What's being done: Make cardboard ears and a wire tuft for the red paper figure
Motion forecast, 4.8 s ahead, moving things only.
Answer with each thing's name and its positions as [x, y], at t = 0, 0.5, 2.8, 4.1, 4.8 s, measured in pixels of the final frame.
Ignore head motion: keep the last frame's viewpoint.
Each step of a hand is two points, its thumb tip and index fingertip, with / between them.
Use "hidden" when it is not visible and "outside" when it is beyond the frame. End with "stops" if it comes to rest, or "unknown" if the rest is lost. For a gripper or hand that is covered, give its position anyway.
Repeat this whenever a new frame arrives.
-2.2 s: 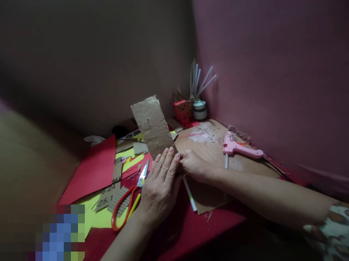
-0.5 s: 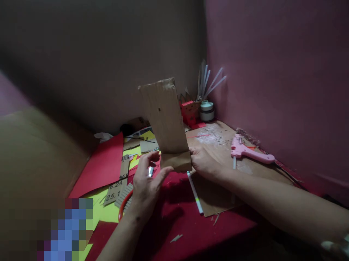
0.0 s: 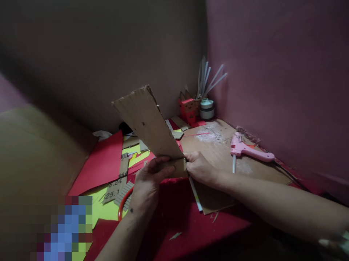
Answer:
brown cardboard strip with rolled end: [155, 134] [162, 137] [164, 141] [168, 140] [166, 147]
left hand: [174, 166]/[168, 159] [173, 164]/[166, 158] [172, 168]/[172, 161] [163, 163]/[153, 144] [177, 174]/[178, 169]
right hand: [182, 167]/[170, 169] [178, 168]/[169, 169] [174, 170]/[170, 165] [175, 167]/[166, 167] [174, 171]/[168, 173]

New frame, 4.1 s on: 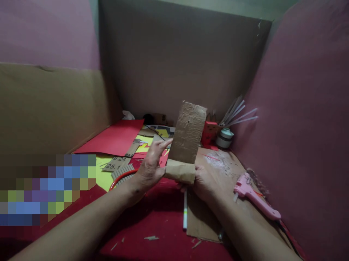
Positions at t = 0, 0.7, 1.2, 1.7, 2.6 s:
left hand: [171, 163]/[172, 142] [181, 178]/[184, 174] unknown

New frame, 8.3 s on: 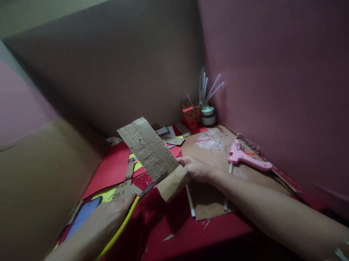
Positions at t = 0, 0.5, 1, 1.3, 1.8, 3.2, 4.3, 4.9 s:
brown cardboard strip with rolled end: [155, 159] [153, 164] [153, 166] [155, 168] [159, 171] [171, 180] [166, 170] [167, 166]
scissors with red and yellow handles: [135, 202] [140, 203] [143, 202] [146, 200] [147, 199] [142, 187] [127, 193] [127, 193]
left hand: [129, 206]/[139, 205] [136, 208]/[140, 214] [139, 209]/[142, 215] [146, 209]/[146, 213] [142, 204]/[147, 209] [144, 183]/[143, 180] [159, 169]/[164, 164] [155, 166]/[159, 162]
right hand: [175, 181]/[162, 171] [175, 184]/[160, 172] [172, 187]/[159, 174] [172, 188]/[158, 174] [172, 190]/[159, 176] [174, 177]/[168, 173] [174, 156]/[177, 164] [174, 162]/[178, 163]

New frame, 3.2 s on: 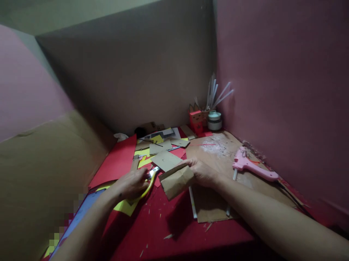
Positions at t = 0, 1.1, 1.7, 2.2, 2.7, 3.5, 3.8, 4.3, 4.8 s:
brown cardboard strip with rolled end: [177, 180] [173, 169] [173, 166] [173, 162] [174, 160] [172, 161] [176, 159] [176, 157] [176, 163]
scissors with red and yellow handles: [146, 184] [135, 187] stops
left hand: [148, 180]/[147, 178] [165, 167]/[171, 163] [162, 165]/[166, 161] unknown
right hand: [180, 177]/[174, 172] [181, 157]/[183, 165] [180, 162]/[184, 164] [179, 162]/[177, 160] [177, 167]/[170, 161] [177, 169]/[170, 167] [177, 165]/[174, 159] [182, 161]/[179, 153] [178, 166]/[175, 161]

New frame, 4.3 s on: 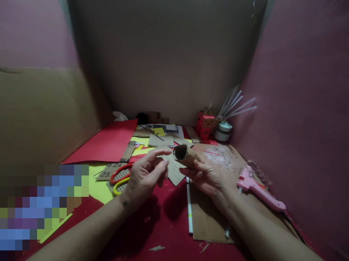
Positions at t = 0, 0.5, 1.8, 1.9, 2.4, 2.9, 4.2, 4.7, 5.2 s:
brown cardboard strip with rolled end: [185, 155] [184, 162] [178, 165] [178, 165] [179, 163] [179, 162] [184, 155] [184, 157] [181, 159]
left hand: [168, 161]/[172, 155] [178, 167]/[176, 157] [177, 164]/[178, 164] [178, 164]/[178, 164] [178, 163]/[178, 169] [177, 164]/[178, 167] [173, 165]/[175, 160] [177, 168]/[180, 167] [178, 169]/[180, 167]
right hand: [192, 162]/[188, 152] [185, 166]/[181, 159] [183, 164]/[176, 162] [183, 164]/[176, 163] [184, 166]/[180, 163] [185, 167]/[181, 163] [193, 157]/[190, 153] [189, 165]/[188, 160] [188, 164]/[185, 161]

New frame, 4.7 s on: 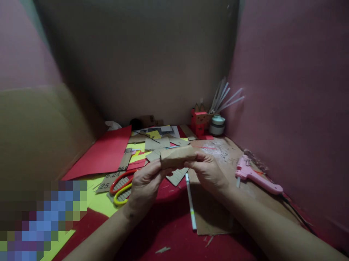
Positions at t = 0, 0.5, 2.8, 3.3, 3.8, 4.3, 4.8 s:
pink hot glue gun: [254, 175] [254, 175] [252, 168] [234, 187] [193, 189] [194, 187] [204, 187]
left hand: [172, 169]/[175, 167] [173, 170]/[176, 168] [175, 164]/[174, 163] [174, 167]/[177, 164] [178, 171]/[180, 169] [178, 170]/[181, 171] [178, 170]/[181, 167]
right hand: [184, 164]/[183, 159] [183, 164]/[180, 161] [257, 180]/[248, 168] [221, 198]/[212, 164] [185, 204]/[177, 171] [187, 201]/[179, 170] [197, 197]/[190, 169]

